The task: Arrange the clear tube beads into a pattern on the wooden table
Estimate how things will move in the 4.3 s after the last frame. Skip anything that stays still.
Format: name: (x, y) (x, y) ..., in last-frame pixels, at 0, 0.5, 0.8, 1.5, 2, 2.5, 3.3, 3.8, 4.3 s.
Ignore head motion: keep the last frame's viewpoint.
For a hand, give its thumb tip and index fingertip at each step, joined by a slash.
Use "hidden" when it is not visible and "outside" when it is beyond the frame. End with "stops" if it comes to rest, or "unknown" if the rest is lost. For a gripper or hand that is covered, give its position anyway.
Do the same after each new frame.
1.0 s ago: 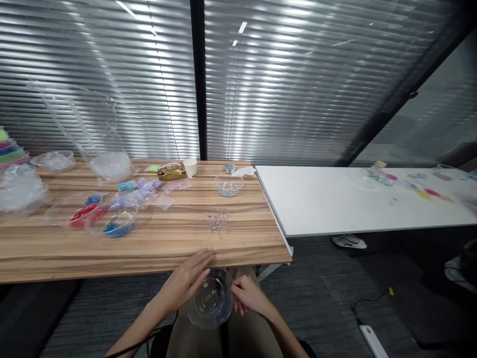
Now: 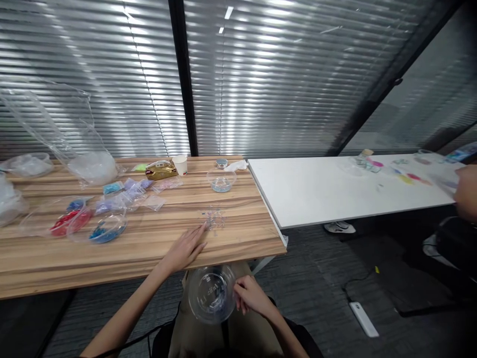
left hand: (204, 245)/(208, 225) (205, 245)/(211, 229) (205, 246)/(212, 231) (210, 243)/(213, 245) (219, 264)/(221, 267) (208, 252)/(209, 232) (216, 271)/(220, 248) (215, 286)/(223, 266) (216, 286)/(223, 272)

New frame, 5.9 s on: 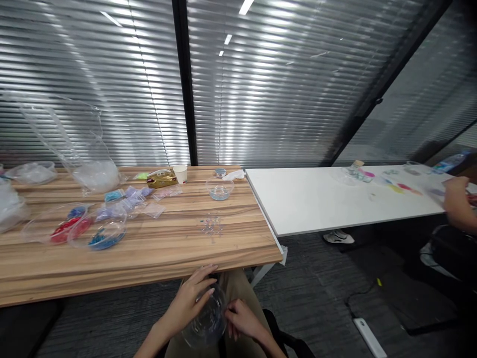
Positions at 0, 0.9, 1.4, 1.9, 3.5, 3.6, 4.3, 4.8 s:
large clear plastic bowl: (204, 316) (201, 324) (200, 327) (199, 328) (199, 332) stops
right hand: (226, 315)/(227, 326) (225, 321)/(225, 333) (224, 324)/(225, 335) (224, 326)/(225, 338) (221, 328)/(223, 339) stops

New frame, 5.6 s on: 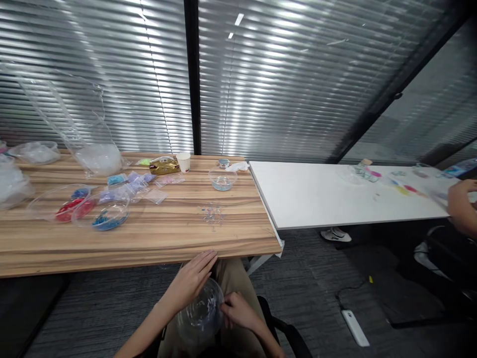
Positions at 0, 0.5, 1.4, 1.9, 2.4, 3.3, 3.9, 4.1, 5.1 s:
large clear plastic bowl: (200, 310) (205, 303) (204, 296) (219, 302) (261, 293) (253, 221) (253, 217) stops
left hand: (207, 272)/(220, 257) (200, 264)/(208, 247) (188, 253)/(186, 229) (203, 248)/(210, 230) (209, 232)/(215, 217) (205, 234)/(208, 214) (220, 218)/(221, 202) (218, 219)/(222, 204) (209, 217)/(214, 205)
right hand: (223, 307)/(225, 319) (226, 302)/(228, 315) (222, 298)/(226, 309) (235, 302)/(240, 316) (278, 294)/(284, 315) (270, 229)/(266, 243) (228, 260)/(225, 245) (220, 253)/(224, 230) (220, 196)/(231, 193)

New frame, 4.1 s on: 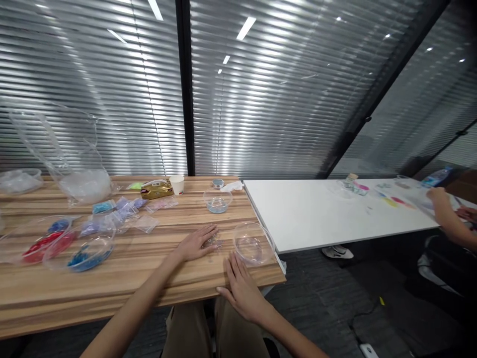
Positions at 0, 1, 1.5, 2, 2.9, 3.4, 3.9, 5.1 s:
pile of clear tube beads: (213, 242) (208, 238) (198, 236) (199, 242) (210, 250) (211, 241) stops
left hand: (216, 247)/(219, 229) (206, 245)/(211, 230) (206, 244)/(204, 221) (204, 256)/(196, 225) (212, 256)/(220, 243) (204, 244)/(207, 234) (209, 252)/(206, 232) (206, 245)/(203, 232)
right hand: (219, 289)/(223, 260) (217, 220)/(228, 215) (199, 225)/(195, 225) (203, 220)/(193, 231) (209, 275)/(211, 250) (228, 278)/(225, 257) (220, 261)/(218, 249) (238, 261)/(231, 255)

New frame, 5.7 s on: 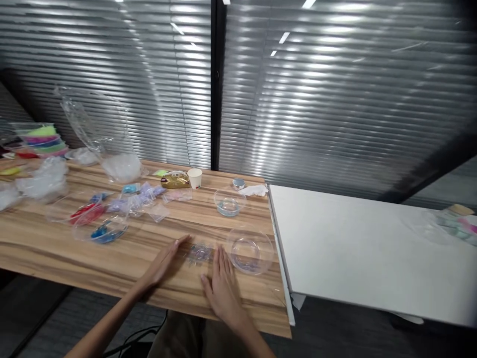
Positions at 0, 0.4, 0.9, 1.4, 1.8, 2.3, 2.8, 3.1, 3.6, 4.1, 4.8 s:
left hand: (178, 244)/(190, 239) (194, 266)/(201, 245) (196, 265)/(205, 248) (214, 242)/(212, 243) (212, 242)/(210, 245) (209, 236)/(211, 238) (209, 240)/(211, 246) (209, 240)/(209, 246) (206, 241)/(211, 241) (204, 242)/(208, 239) (202, 241)/(208, 240)
right hand: (204, 275)/(215, 247) (204, 274)/(209, 250) (205, 272)/(206, 253) (207, 270)/(206, 258) (207, 271)/(206, 259) (207, 274)/(205, 258) (206, 273)/(204, 260) stops

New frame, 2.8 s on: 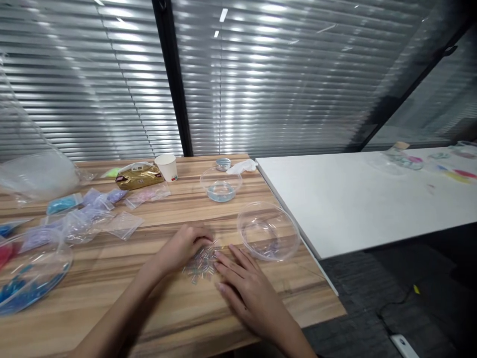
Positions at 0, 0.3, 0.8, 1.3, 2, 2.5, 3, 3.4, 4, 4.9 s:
left hand: (210, 239)/(214, 246) (210, 239)/(213, 246) (207, 241)/(212, 240) (204, 244)/(207, 238) (201, 244)/(208, 239) (195, 238)/(203, 237) (196, 234)/(203, 233) (195, 234)/(203, 232) (197, 234)/(204, 234) (201, 235)/(206, 236)

